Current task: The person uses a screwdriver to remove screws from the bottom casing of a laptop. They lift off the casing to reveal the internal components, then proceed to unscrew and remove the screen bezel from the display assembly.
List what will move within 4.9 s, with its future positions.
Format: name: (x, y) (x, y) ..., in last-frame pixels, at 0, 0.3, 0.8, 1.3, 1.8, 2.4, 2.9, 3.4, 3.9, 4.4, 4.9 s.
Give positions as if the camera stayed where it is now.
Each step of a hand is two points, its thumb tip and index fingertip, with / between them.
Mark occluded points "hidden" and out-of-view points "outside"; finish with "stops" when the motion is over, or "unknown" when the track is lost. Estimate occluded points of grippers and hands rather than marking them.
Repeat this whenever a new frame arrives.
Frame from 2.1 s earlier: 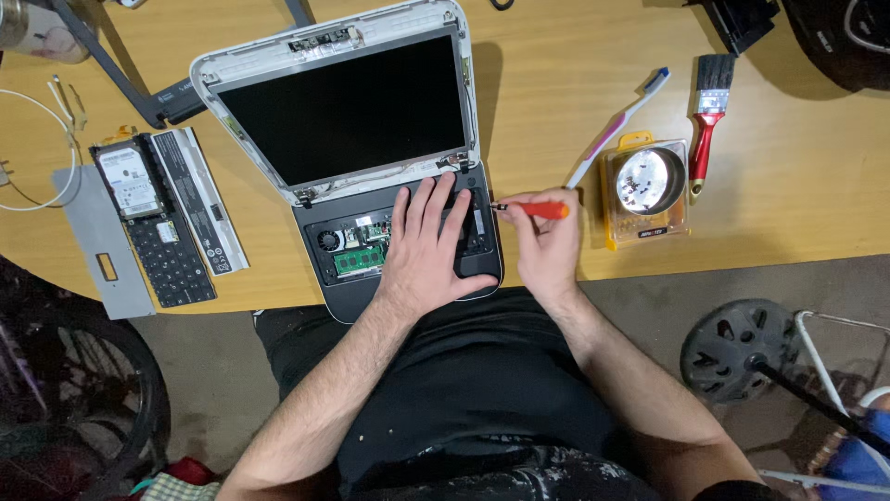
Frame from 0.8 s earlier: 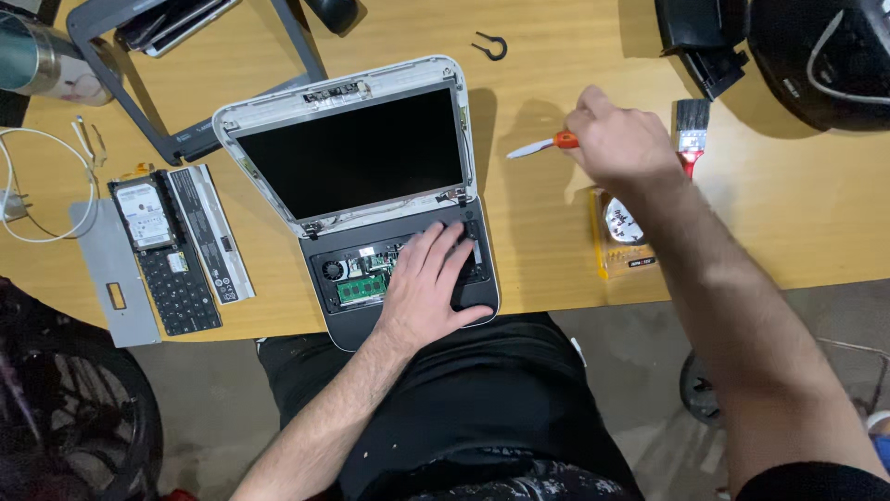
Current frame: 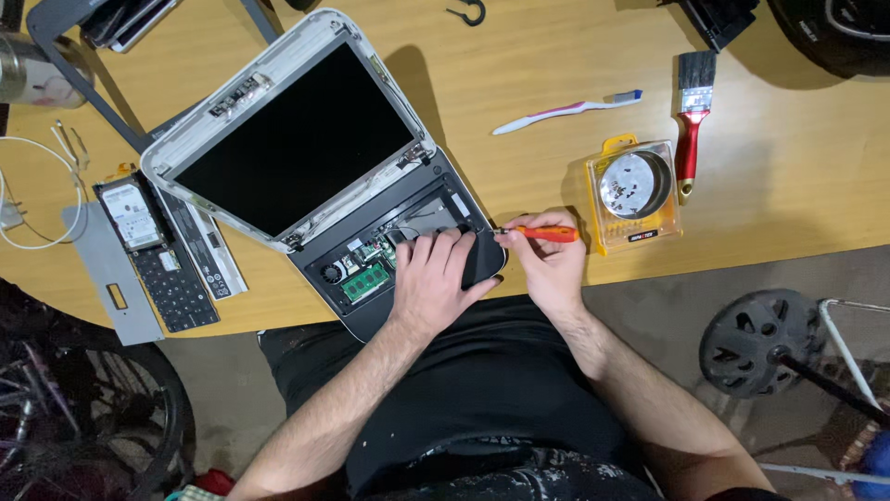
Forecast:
open gray and white laptop: (338, 181) (336, 182) (336, 179) (328, 178) (314, 181) stops
orange-handled screwdriver: (541, 232) (540, 231) (521, 247) (522, 218) (528, 247) (525, 257) (517, 261) (537, 233) (521, 245) (533, 220) (524, 237)
left hand: (498, 278)/(470, 235) (495, 280)/(470, 233) (492, 278)/(470, 231) (488, 282)/(466, 235) (489, 267)/(459, 224) (473, 267)/(460, 217) (474, 265)/(459, 216) (477, 264)/(460, 216) (475, 267)/(460, 217) (474, 267)/(459, 218) (468, 271)/(452, 224)
right hand: (511, 232)/(532, 228) (510, 227)/(531, 224) (491, 237)/(511, 235) (492, 220)/(510, 221) (495, 239)/(516, 239) (495, 243)/(517, 247) (491, 254)/(512, 254) (511, 231)/(533, 230) (492, 239)/(515, 235) (505, 219)/(522, 220) (495, 245)/(507, 237)

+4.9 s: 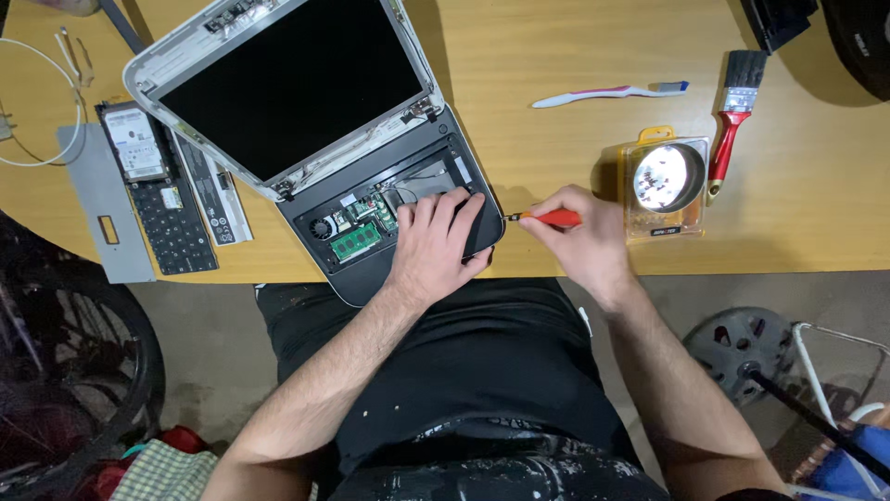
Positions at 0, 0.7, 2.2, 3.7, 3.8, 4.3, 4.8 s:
orange-handled screwdriver: (551, 218) (527, 220) hidden (531, 237) stops
left hand: (488, 247)/(480, 196) (479, 253)/(476, 202) (479, 252)/(475, 193) (479, 237)/(465, 184) stops
right hand: (520, 224)/(534, 217) (509, 227)/(514, 225) (518, 222)/(531, 222) (514, 234)/(518, 233) stops

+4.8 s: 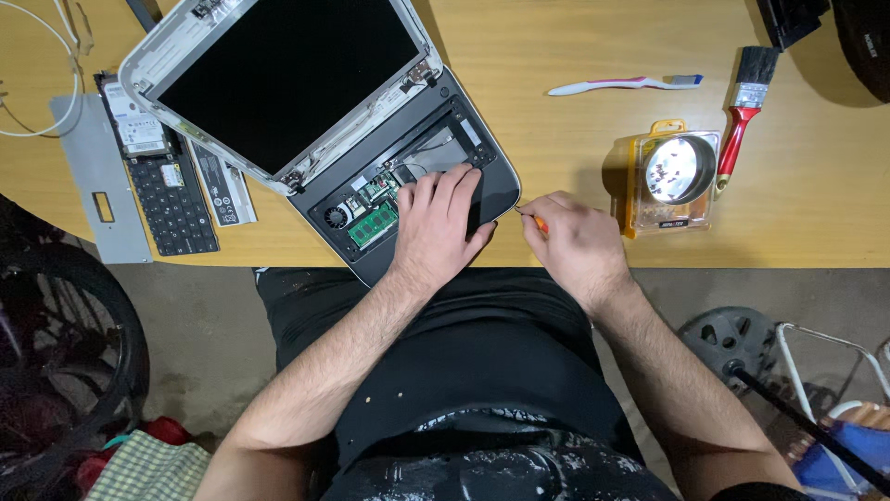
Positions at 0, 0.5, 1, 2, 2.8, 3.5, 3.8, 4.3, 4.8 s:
orange-handled screwdriver: (541, 224) hidden hidden (583, 211) (557, 231) (544, 235) (537, 226) (553, 204) (562, 220)
left hand: (490, 224)/(477, 170) (489, 223)/(479, 171) (492, 226)/(481, 171) (502, 215)/(485, 162) stops
right hand: (527, 219)/(528, 221) (524, 214)/(527, 221) (528, 207)/(521, 216) (584, 201)/(584, 206) (525, 202)/(539, 214) (525, 200)/(537, 215) (522, 195)/(533, 208) (522, 188)/(539, 195) (529, 204)/(549, 206)

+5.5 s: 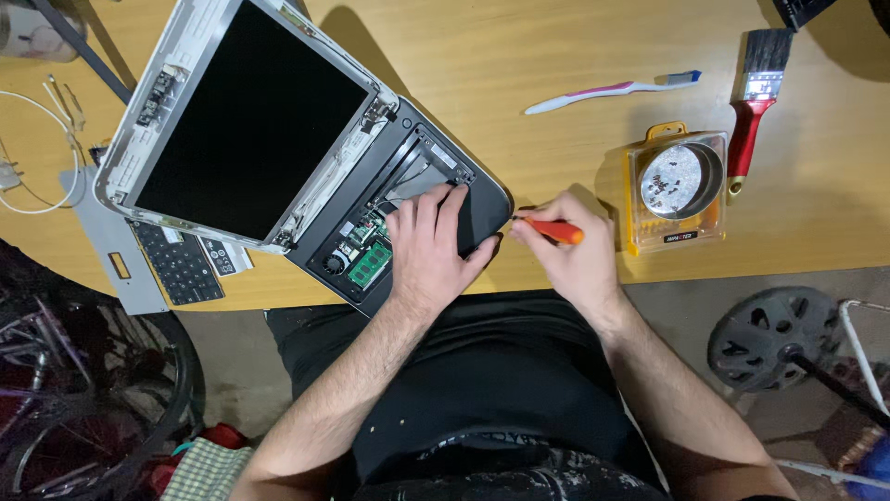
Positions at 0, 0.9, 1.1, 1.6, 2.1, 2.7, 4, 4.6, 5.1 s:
open gray and white laptop: (305, 161) (302, 163) (301, 165) (314, 159) (328, 172) (335, 176) (315, 212) stops
orange-handled screwdriver: (549, 228) (549, 246) (550, 248) (527, 263) (540, 265) (563, 230) (552, 218) (555, 227) (547, 246)
left hand: (493, 238)/(464, 186) (498, 231)/(464, 189) (493, 243)/(460, 189) (369, 335)/(359, 289) (441, 318)/(419, 281) (470, 297)/(446, 222) (481, 286)/(444, 210) stops
right hand: (518, 224)/(535, 220) (547, 239)/(531, 218) (542, 242)/(529, 224) (519, 256)/(504, 247) (531, 258)/(517, 235) (559, 232)/(554, 213) (542, 223)/(546, 188) (521, 231)/(538, 222) (506, 234)/(528, 239)

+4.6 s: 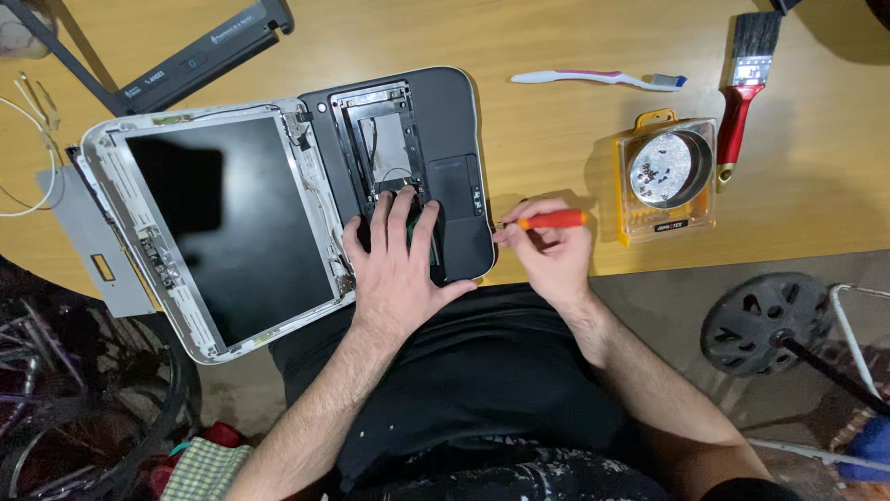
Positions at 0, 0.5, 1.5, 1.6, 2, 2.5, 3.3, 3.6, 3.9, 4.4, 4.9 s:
orange-handled screwdriver: (544, 220) (536, 240) (521, 269) (515, 268) (540, 218) (531, 229) (551, 272) (545, 279) (545, 282) (522, 281) (545, 275)
left hand: (472, 282)/(434, 203) (469, 284)/(434, 202) (467, 283)/(435, 203) (466, 284)/(435, 202) (468, 284)/(434, 204) (469, 284)/(435, 204) (483, 267)/(434, 192) stops
right hand: (509, 225)/(526, 215) (494, 229)/(516, 233) (495, 242)/(500, 251) (498, 239)/(498, 247) (505, 228)/(517, 218) (499, 236)/(506, 224) (511, 262)/(532, 259) (501, 268)/(521, 262) (504, 264)/(521, 265) (504, 267)/(513, 267) (507, 268)/(521, 263)

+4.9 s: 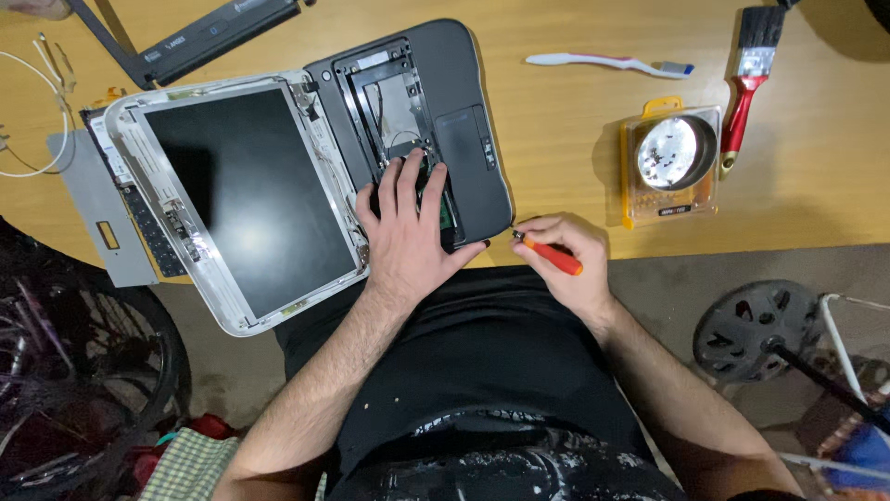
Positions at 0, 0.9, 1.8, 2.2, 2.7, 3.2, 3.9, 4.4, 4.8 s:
open gray and white laptop: (311, 181) (308, 182) (297, 179) (311, 160) (345, 104) (352, 104) stops
orange-handled screwdriver: (549, 253) (538, 237) (532, 256) (529, 206) (525, 138) (533, 164) stops
left hand: (481, 243)/(442, 168) (504, 222)/(444, 145) (479, 189)/(429, 128) (469, 243)/(452, 166) (420, 261)/(434, 209) (424, 269)/(401, 223) (406, 275)/(385, 233) (402, 281)/(389, 226) (377, 268)/(373, 232)
right hand: (513, 246)/(527, 241) (536, 242)/(535, 234) (525, 218)/(514, 230) (534, 215)/(517, 222) (517, 140)/(517, 120) (456, 266)/(434, 197) (457, 259)/(435, 211) stops

